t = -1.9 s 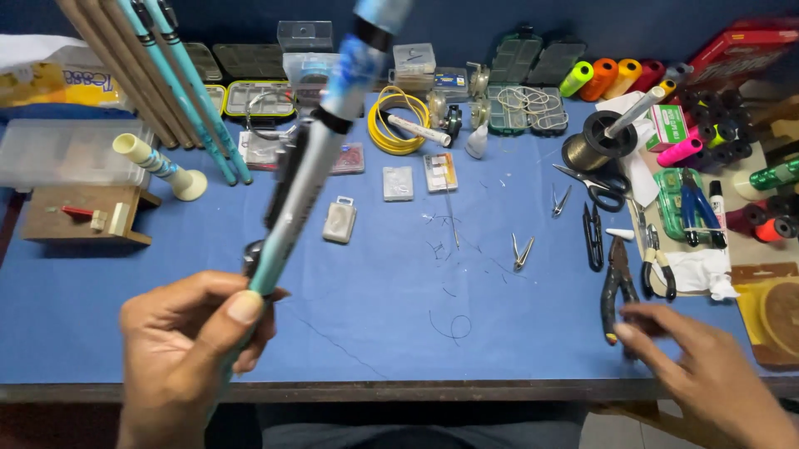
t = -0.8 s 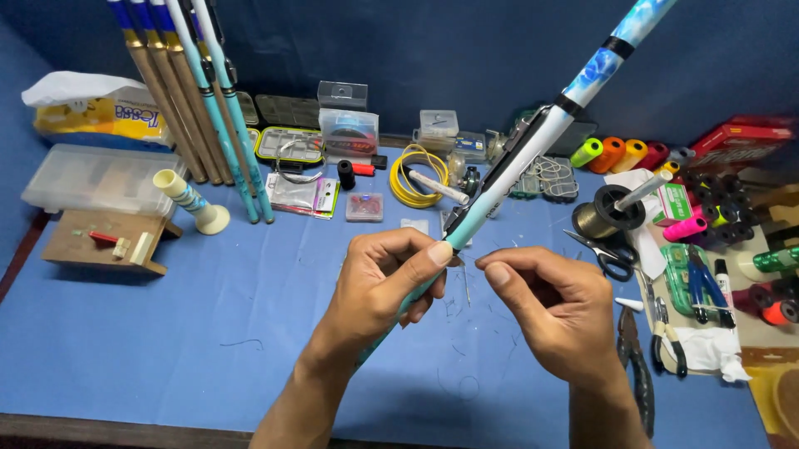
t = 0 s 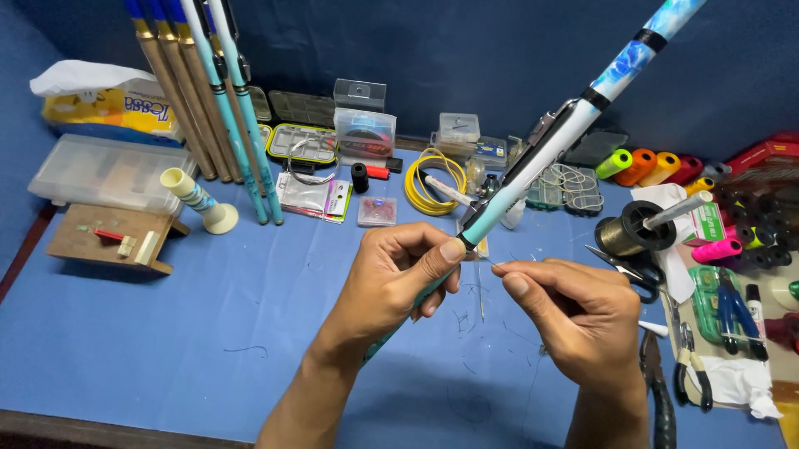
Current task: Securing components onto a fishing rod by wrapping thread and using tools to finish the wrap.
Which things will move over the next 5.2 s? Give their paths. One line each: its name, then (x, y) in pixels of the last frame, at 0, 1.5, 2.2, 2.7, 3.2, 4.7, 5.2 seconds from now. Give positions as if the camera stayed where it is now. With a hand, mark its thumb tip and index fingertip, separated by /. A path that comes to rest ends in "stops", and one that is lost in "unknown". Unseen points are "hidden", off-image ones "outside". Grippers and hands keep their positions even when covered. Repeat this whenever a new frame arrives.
turquoise and white fishing rod: (549, 152) (558, 152) (567, 151) (565, 149) (561, 148) (580, 160) (574, 151)
thin black wrapping thread: (488, 261) (493, 264) (496, 265) (501, 259) stops
left hand: (461, 246)/(471, 264) (478, 274)/(466, 276) (474, 267)/(480, 294) (487, 271)/(467, 257) (486, 268)/(465, 258) (493, 278)/(481, 267) (489, 274)/(487, 257)
right hand: (510, 278)/(499, 270) (515, 275)/(507, 276) (520, 275)/(512, 276) (523, 275)/(516, 272) stops

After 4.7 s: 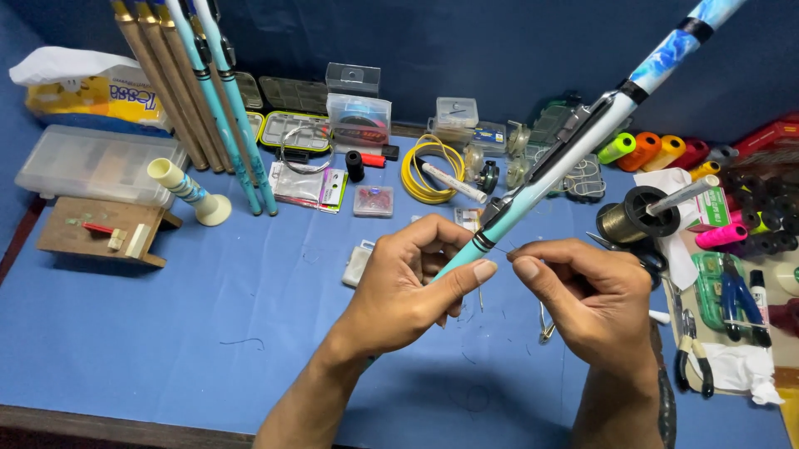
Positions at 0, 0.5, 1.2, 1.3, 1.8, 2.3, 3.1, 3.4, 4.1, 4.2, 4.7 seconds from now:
turquoise and white fishing rod: (582, 142) (576, 132) (573, 132) (571, 130) (573, 131) (584, 140) (574, 130) stops
left hand: (490, 268)/(477, 257) (485, 264)/(484, 247) (488, 261)/(477, 238) (488, 262)/(470, 241) (484, 258)/(487, 260) (491, 264)/(478, 251) (475, 254)/(484, 262) (485, 260)/(465, 240) (488, 260)/(463, 247) (488, 262)/(468, 250) (477, 255)/(483, 265)

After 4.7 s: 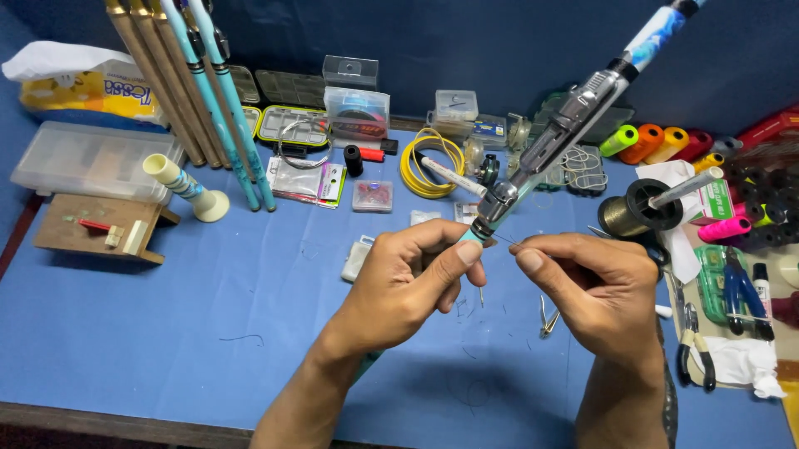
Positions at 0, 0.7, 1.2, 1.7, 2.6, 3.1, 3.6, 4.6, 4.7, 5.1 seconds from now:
turquoise and white fishing rod: (577, 125) (573, 125) (574, 119) (576, 120) (579, 126) (580, 128) (580, 134) (528, 146) (508, 159) (429, 218)
thin black wrapping thread: (503, 238) (501, 235) (500, 236) (499, 237) (503, 238) (506, 239) (504, 245) (465, 331) (455, 340) (411, 395)
left hand: (476, 251)/(482, 260) (485, 251)/(470, 237) (478, 255)/(474, 247) (484, 255)/(467, 234) (487, 256)/(465, 241) (480, 253)/(482, 251) (489, 264)/(481, 268) (436, 267)/(452, 297) (421, 278)/(439, 305) (368, 331)/(391, 357)
right hand: (524, 253)/(517, 253) (524, 252)/(517, 250) (523, 252)/(517, 254) (521, 253)/(514, 253) (525, 253)/(519, 254) (526, 253)/(522, 257) (523, 256)/(517, 257) (604, 245)/(563, 214) (599, 248)/(576, 219) (529, 296)/(503, 257)

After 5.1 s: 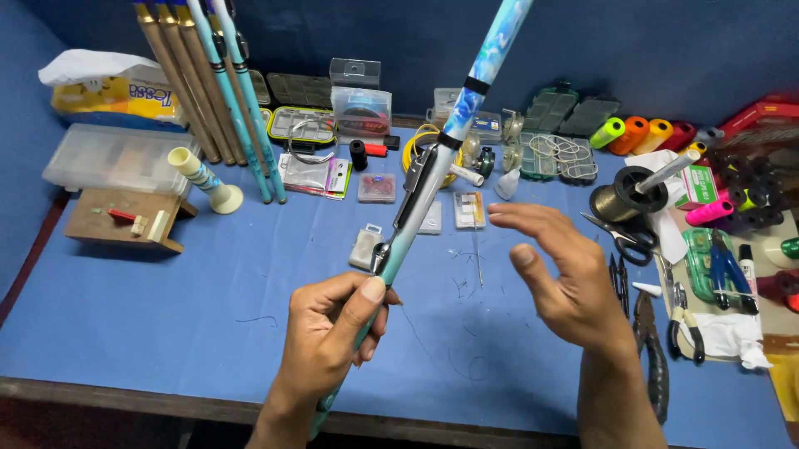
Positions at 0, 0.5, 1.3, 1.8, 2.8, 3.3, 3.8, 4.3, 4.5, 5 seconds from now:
turquoise and white fishing rod: (428, 185) (355, 233) (425, 240) (468, 211) (491, 209) (500, 208) (534, 177) (597, 104) (588, 91) (586, 89)
thin black wrapping thread: (416, 339) (376, 385) (396, 372) (424, 352) (437, 335) (440, 349) (458, 324) hidden hidden hidden
left hand: (377, 283)/(397, 310) (319, 334)/(349, 357) (367, 331)/(387, 356) (412, 305)/(420, 329) (422, 298)/(431, 329) (430, 298)/(435, 330) (456, 276)/(456, 313) (498, 218)/(503, 254) (492, 202)/(497, 241) (486, 187)/(498, 235)
right hand: (517, 248)/(495, 220) (566, 202)/(580, 240) (440, 333)/(385, 307) (451, 365)/(404, 356) (430, 355)/(459, 259) (464, 339)/(426, 327) (505, 269)/(473, 263) (556, 219)/(545, 223) (556, 205)/(546, 199) (550, 217)/(567, 169)

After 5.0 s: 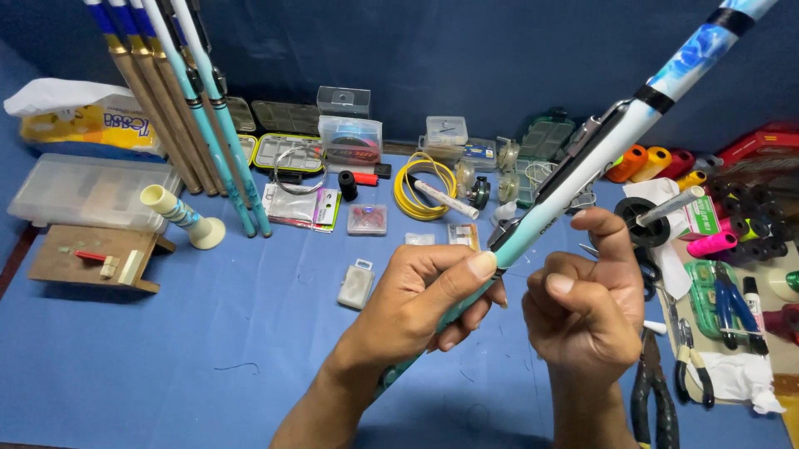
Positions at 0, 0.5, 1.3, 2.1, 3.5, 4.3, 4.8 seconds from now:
turquoise and white fishing rod: (599, 153) (592, 154) (574, 133) (583, 134) (583, 140) (572, 131) (576, 135)
left hand: (488, 257)/(501, 306) (482, 253)/(502, 299) (494, 270)/(462, 257) (496, 272)/(480, 266) (494, 262)/(502, 282) (498, 258)/(484, 241) (496, 259)/(500, 267)
right hand: (558, 281)/(574, 227) (553, 272)/(566, 224) (550, 262)/(560, 200) (559, 265)/(566, 192) (552, 256)/(558, 191) stops

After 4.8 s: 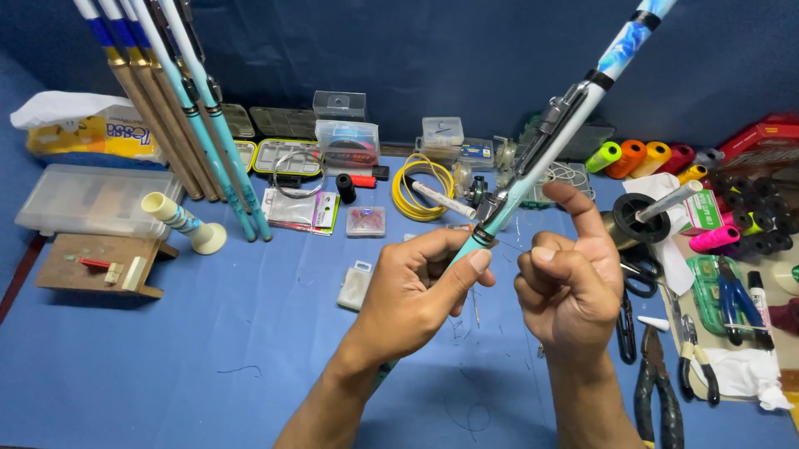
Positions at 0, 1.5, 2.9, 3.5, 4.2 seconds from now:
turquoise and white fishing rod: (562, 132) (555, 157) (575, 207) (580, 206) (584, 206)
silver nail clipper: (542, 350) (542, 350) (527, 288) stops
left hand: (486, 258)/(491, 266) (478, 258)/(473, 270) (490, 269)/(465, 274) stops
right hand: (544, 251)/(547, 189) (612, 209)/(607, 201) (519, 303)/(560, 288) (506, 310)/(557, 299) (507, 311)/(560, 307)

